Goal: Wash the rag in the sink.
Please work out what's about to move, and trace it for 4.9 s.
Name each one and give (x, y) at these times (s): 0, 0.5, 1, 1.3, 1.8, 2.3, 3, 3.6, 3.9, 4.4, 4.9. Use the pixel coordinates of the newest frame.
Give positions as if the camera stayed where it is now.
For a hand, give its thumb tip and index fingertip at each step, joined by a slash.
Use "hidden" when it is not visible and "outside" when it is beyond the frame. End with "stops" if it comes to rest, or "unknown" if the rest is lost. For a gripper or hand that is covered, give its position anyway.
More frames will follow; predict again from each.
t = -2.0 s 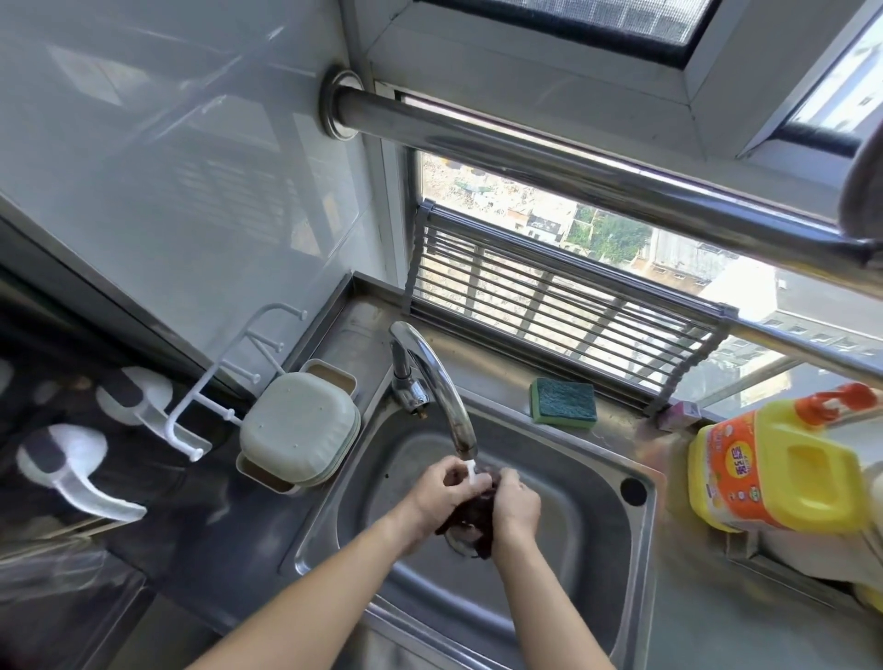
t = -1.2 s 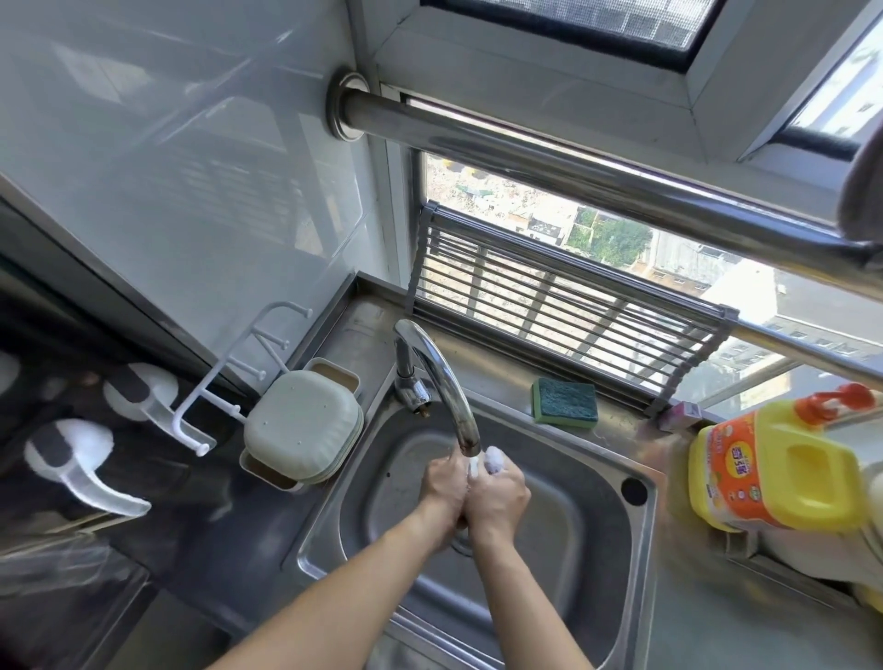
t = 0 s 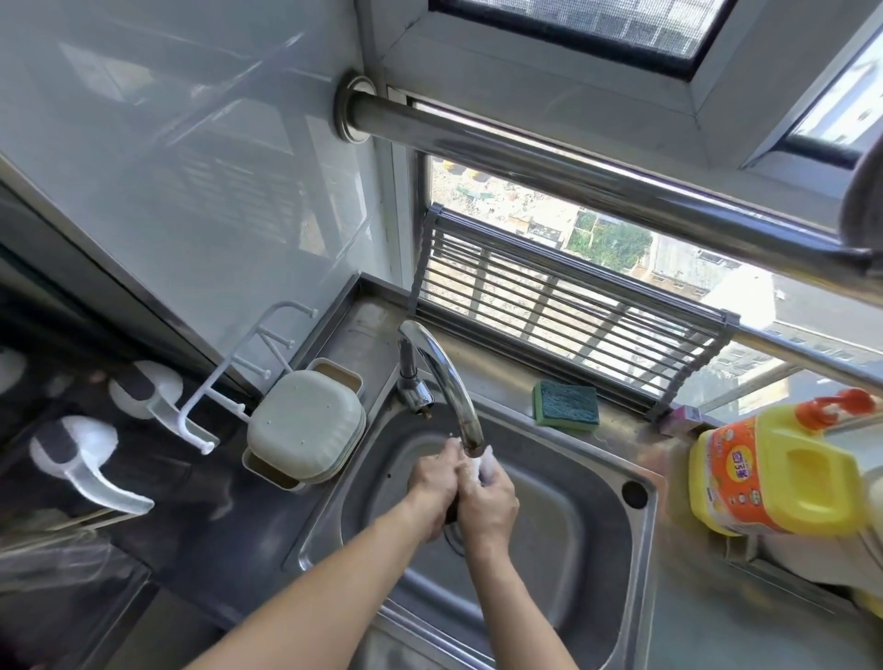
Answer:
dark brown rag: (455, 500) (472, 497) (463, 499) (468, 503) (458, 486) (463, 501) (457, 483) (462, 507) (477, 482) (475, 493) (466, 481)
left hand: (464, 446)/(477, 469) (467, 481)/(459, 476) (477, 445)/(486, 469) (477, 459)/(484, 477) (447, 442)/(454, 460) (480, 461)/(486, 476) (442, 447)/(462, 461) (465, 461)/(476, 479) (451, 453)/(450, 461) (483, 461)/(480, 469) (472, 457)/(475, 464)
right hand: (464, 460)/(470, 483) (483, 468)/(500, 452) (481, 456)/(472, 468) (497, 448)/(477, 477) (469, 458)/(477, 445) (478, 460)/(479, 487) (460, 469)/(455, 455) (488, 453)/(473, 475) (519, 448)/(492, 458) (490, 453)/(496, 440) (473, 456)/(463, 468)

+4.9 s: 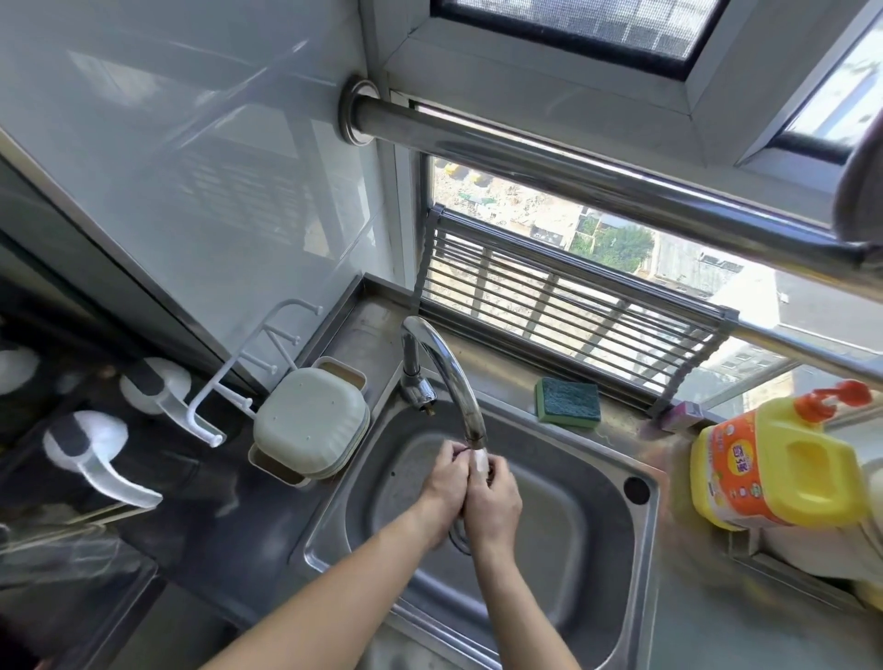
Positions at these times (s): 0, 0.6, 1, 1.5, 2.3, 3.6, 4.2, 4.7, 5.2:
dark brown rag: (469, 477) (468, 495) (461, 478) (483, 480) (476, 479) (482, 480) (484, 476) (475, 498) (470, 487)
left hand: (475, 452)/(478, 460) (476, 461)/(478, 481) (454, 456)/(460, 461) (460, 437)/(491, 470) (455, 478)/(449, 464) (472, 468)/(473, 445) (465, 432)/(480, 455) (485, 442)/(496, 465) (464, 465)/(469, 460)
right hand: (476, 451)/(467, 463) (493, 449)/(473, 473) (451, 477)/(472, 440) (475, 454)/(481, 473) (546, 454)/(497, 459) (503, 444)/(493, 465) (476, 438)/(480, 465) (495, 436)/(475, 460) (480, 443)/(455, 446)

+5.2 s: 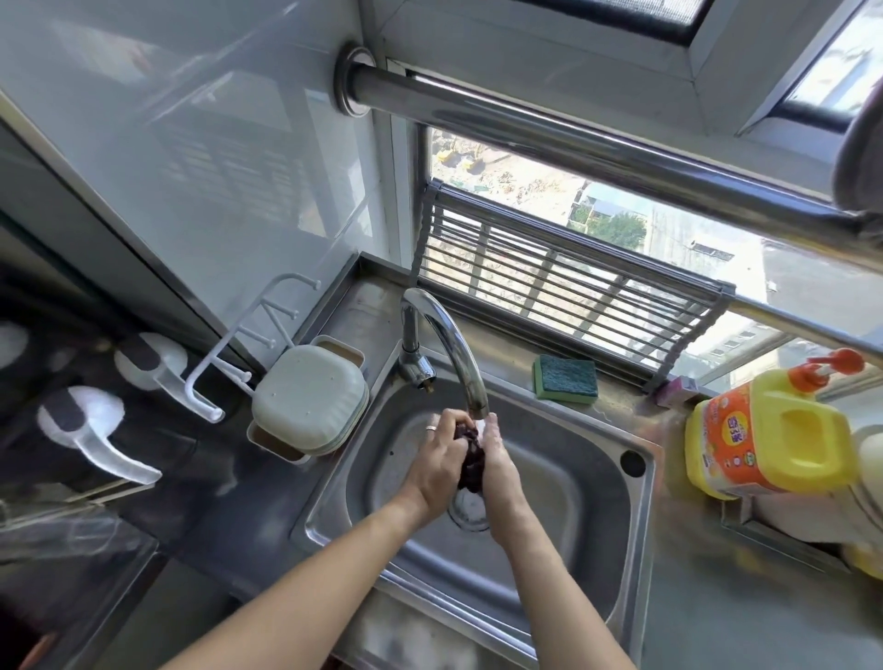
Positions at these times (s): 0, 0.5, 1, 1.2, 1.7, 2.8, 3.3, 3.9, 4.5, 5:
left hand: (465, 439)/(469, 434) (464, 411)/(462, 451) (464, 446)/(449, 422) (452, 416)/(459, 431) (467, 417)/(484, 442) (449, 402)/(485, 439) (485, 424)/(474, 446) (454, 445)/(457, 433) (453, 421)/(467, 430) (452, 395)/(483, 431)
right hand: (480, 417)/(455, 421) (478, 419)/(469, 445) (508, 428)/(521, 413) (466, 423)/(461, 422) (480, 423)/(465, 443) (461, 421)/(472, 450) (513, 438)/(494, 440) (484, 415)/(470, 434) (500, 419)/(488, 423) (467, 417)/(474, 447)

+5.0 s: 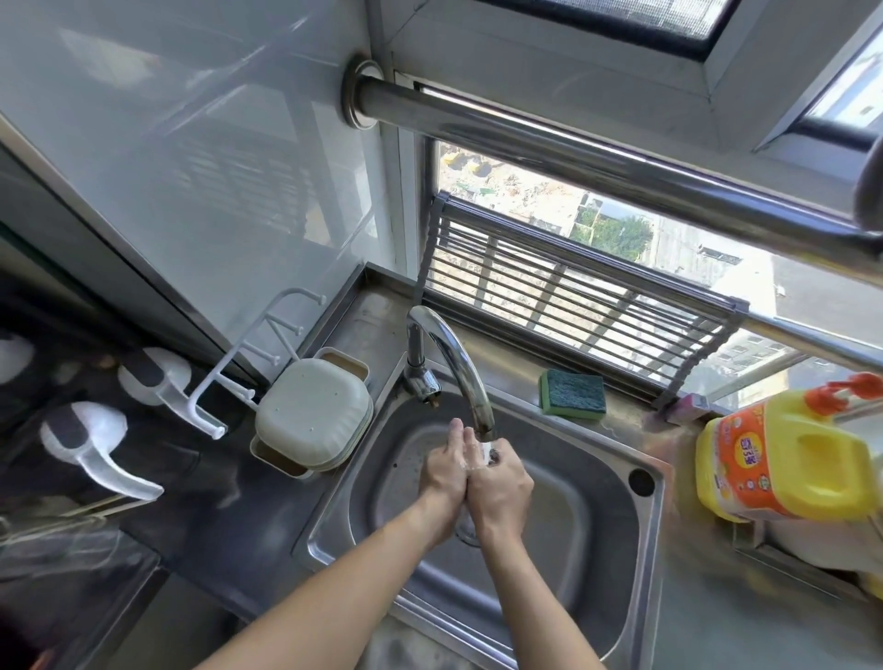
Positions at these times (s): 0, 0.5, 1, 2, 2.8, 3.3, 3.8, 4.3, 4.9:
dark brown rag: (473, 472) (476, 485) (468, 473) (473, 475) (473, 478) (473, 496) (460, 478) stops
left hand: (457, 412)/(488, 448) (474, 445)/(488, 472) (457, 446)/(470, 453) (443, 432)/(444, 451) (470, 430)/(490, 464) (472, 452)/(474, 468) (446, 402)/(441, 433) (435, 382)/(442, 399) (436, 382)/(444, 401)
right hand: (473, 435)/(480, 465) (510, 435)/(487, 458) (479, 453)/(473, 438) (524, 457)/(488, 455) (480, 442)/(478, 461) (511, 450)/(478, 474) (485, 450)/(474, 469) (488, 447)/(472, 464) (491, 447)/(480, 461)

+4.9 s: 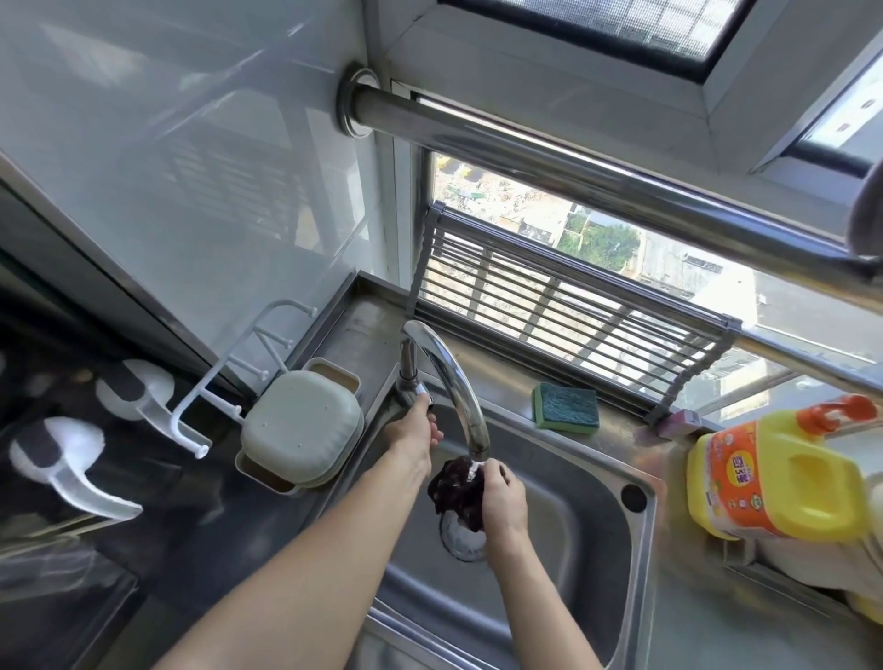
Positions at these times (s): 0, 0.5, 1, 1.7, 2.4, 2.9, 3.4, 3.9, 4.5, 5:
dark brown rag: (458, 492) (468, 499) (462, 512) (454, 504) (470, 551) (457, 520) (467, 504) (469, 513) (472, 518) (453, 504)
left hand: (429, 394)/(437, 414) (461, 457)/(446, 489) (467, 534)/(467, 502) (438, 523)/(444, 508) (461, 500)/(461, 508) (430, 509)/(438, 514) (462, 519)/(456, 532) (492, 487)/(475, 529) (451, 471)/(476, 479) (430, 476)/(434, 479)
right hand: (485, 463)/(473, 477) (498, 467)/(492, 483) (457, 522)/(463, 487) (469, 529)/(456, 501) (442, 556)/(417, 564) (455, 529)/(464, 526) (475, 489)/(483, 493) (478, 503)/(487, 496) (454, 497)/(425, 504) (431, 539)/(453, 538)

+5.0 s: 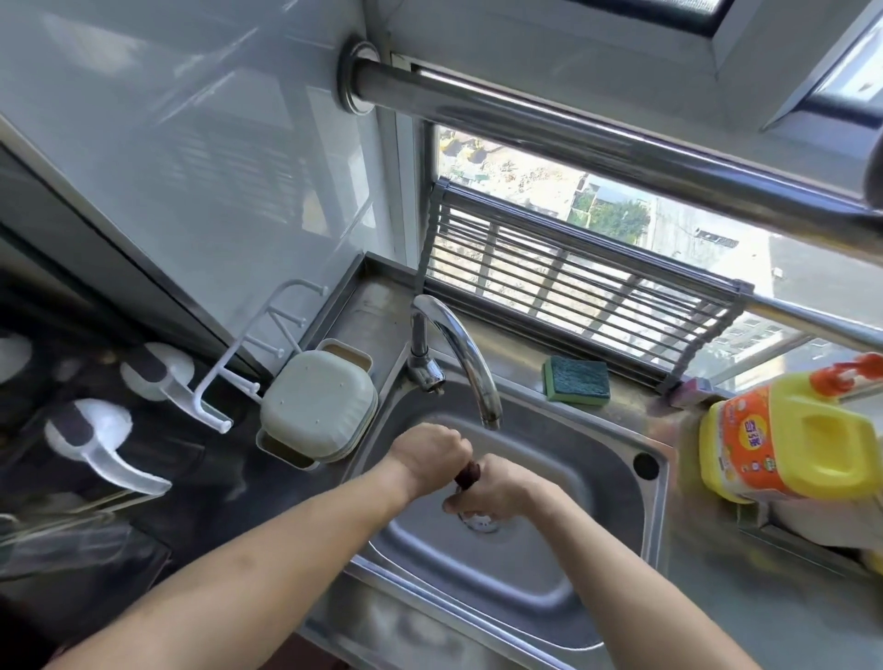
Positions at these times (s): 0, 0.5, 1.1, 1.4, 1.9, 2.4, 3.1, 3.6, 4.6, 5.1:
dark brown rag: (468, 475) (475, 473) (484, 471) (477, 478) (481, 480) (486, 488) (459, 465) (453, 486) (475, 459) (452, 484)
left hand: (445, 449)/(448, 452) (469, 480)/(457, 492) (489, 500)/(469, 490) (472, 500)/(469, 489) (464, 486)/(467, 481) (474, 490)/(467, 458) (456, 426)/(458, 420) (468, 450)/(463, 473) (480, 472)/(470, 450) (436, 437)/(449, 441)
right hand: (448, 508)/(469, 507) (488, 457)/(495, 462) (499, 462)/(504, 457) (490, 479)/(500, 460) (492, 465)/(506, 436) (497, 434)/(489, 457) (479, 493)/(493, 478) (484, 460)/(486, 443) (510, 445)/(496, 420) (507, 448)/(501, 464)

